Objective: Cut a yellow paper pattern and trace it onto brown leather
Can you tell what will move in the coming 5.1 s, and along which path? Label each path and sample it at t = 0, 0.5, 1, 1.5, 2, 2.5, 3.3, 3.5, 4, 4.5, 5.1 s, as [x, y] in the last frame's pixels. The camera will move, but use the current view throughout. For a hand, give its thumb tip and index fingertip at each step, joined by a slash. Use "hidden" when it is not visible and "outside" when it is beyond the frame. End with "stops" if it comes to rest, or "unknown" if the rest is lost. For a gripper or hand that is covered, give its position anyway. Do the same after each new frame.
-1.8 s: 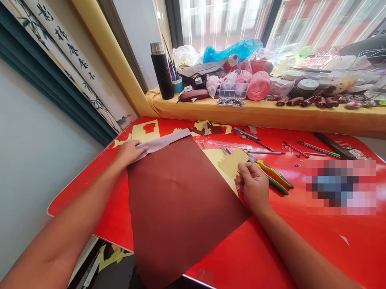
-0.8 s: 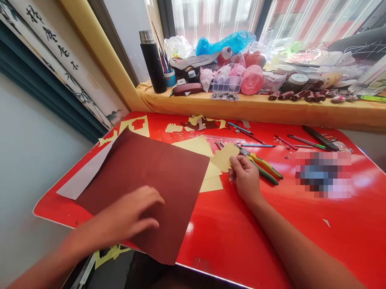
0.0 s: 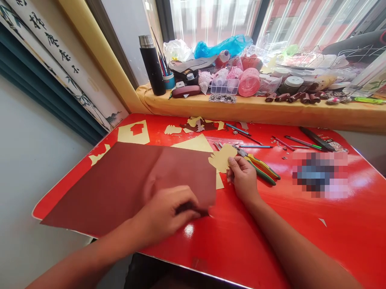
brown leather sheet: [139, 189] [146, 199] [138, 201] [141, 197] stops
small yellow paper pattern: [223, 158] [218, 161] [217, 160] [209, 168] [197, 178] [205, 179] [209, 167] stops
left hand: [200, 212]/[198, 214] [195, 200]/[201, 184] [188, 202]/[194, 185] [209, 170]/[208, 172] [196, 172]/[201, 170] [201, 176]/[207, 174] [196, 154]/[195, 149] [197, 157]/[195, 153] [197, 155]/[197, 154] [197, 151]/[196, 154] [198, 154]/[194, 156]
right hand: [229, 156]/[230, 167] [223, 158]/[226, 170] [222, 158]/[226, 168] [214, 165]/[217, 177] [219, 160]/[216, 167] [211, 168]/[209, 169] [217, 163]/[217, 171] [219, 160]/[219, 169] [216, 160]/[218, 170] stops

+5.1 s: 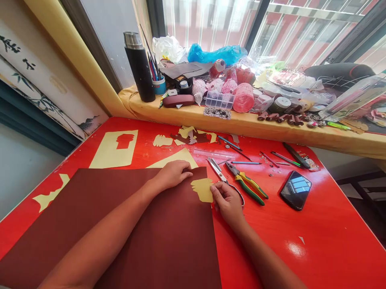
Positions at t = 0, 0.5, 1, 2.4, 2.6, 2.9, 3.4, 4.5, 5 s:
brown leather sheet: [128, 225] [130, 227] [124, 223] [89, 261] [189, 248] [172, 218] [141, 221] [147, 226] [147, 226]
small yellow paper pattern: [203, 189] [214, 198] [221, 242] outside [341, 234] [236, 189] [193, 172] [194, 182] [192, 174]
left hand: [192, 173]/[187, 174] [171, 163]/[165, 166] [171, 157]/[167, 156] unknown
right hand: [210, 185]/[212, 194] [221, 188]/[221, 198] [231, 229]/[229, 241] [331, 274]/[315, 271] [340, 224]/[313, 218] [246, 182]/[239, 188] [196, 166]/[199, 172] [199, 176]/[201, 184] [195, 171]/[196, 176]

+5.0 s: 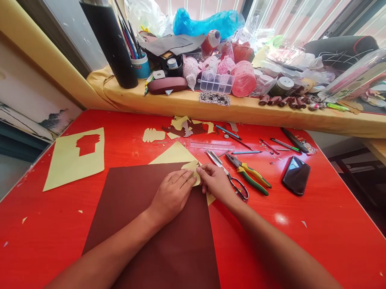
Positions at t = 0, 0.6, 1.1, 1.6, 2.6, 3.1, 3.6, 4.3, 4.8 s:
right hand: [195, 168]/[197, 173] [203, 171]/[202, 175] [201, 173]/[197, 170] [199, 174]/[195, 168] stops

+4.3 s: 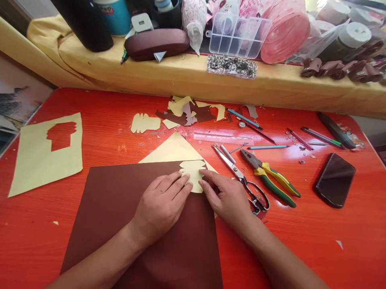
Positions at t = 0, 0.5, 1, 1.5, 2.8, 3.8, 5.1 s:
left hand: [184, 189]/[193, 185] [184, 189]/[192, 185] [184, 187]/[192, 183] [184, 187]/[193, 183] [184, 187]/[192, 183] [195, 178]/[201, 164] [199, 180]/[203, 163]
right hand: [203, 180]/[198, 172] [203, 180]/[198, 172] [202, 180]/[198, 172] [202, 180]/[197, 173] [203, 181]/[197, 173] [202, 183]/[196, 179] [212, 165]/[204, 164]

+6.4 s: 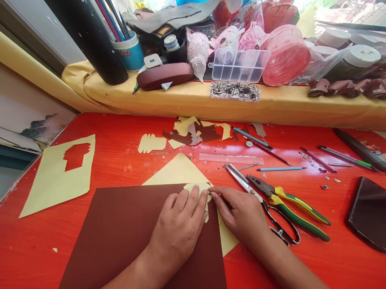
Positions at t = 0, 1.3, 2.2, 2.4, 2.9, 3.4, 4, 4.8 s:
left hand: [203, 208]/[208, 192] [181, 192]/[181, 194] [203, 219]/[206, 218] [202, 218]/[205, 218] [201, 219]/[200, 221] [194, 209]/[197, 202] [191, 219]/[192, 214] [191, 217]/[192, 213]

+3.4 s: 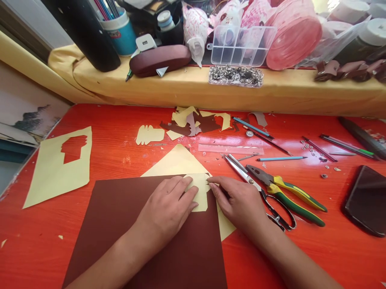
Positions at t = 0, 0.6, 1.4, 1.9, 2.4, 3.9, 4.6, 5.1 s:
small yellow paper pattern: [198, 192] [197, 192] [198, 192] [197, 192] [197, 192] [200, 193] [202, 196] [204, 197]
left hand: [193, 199]/[196, 192] [190, 208]/[191, 204] [190, 206]/[191, 202] [188, 204]/[191, 200] [192, 207]/[191, 201] [192, 196]/[205, 180] [193, 196]/[208, 180] [193, 197]/[209, 180]
right hand: [215, 183]/[208, 183] [214, 183]/[208, 182] [214, 184]/[208, 182] [214, 183]/[209, 183] [214, 184]/[209, 183] [214, 183]/[208, 180] [215, 183]/[208, 181] [300, 196]/[276, 191]

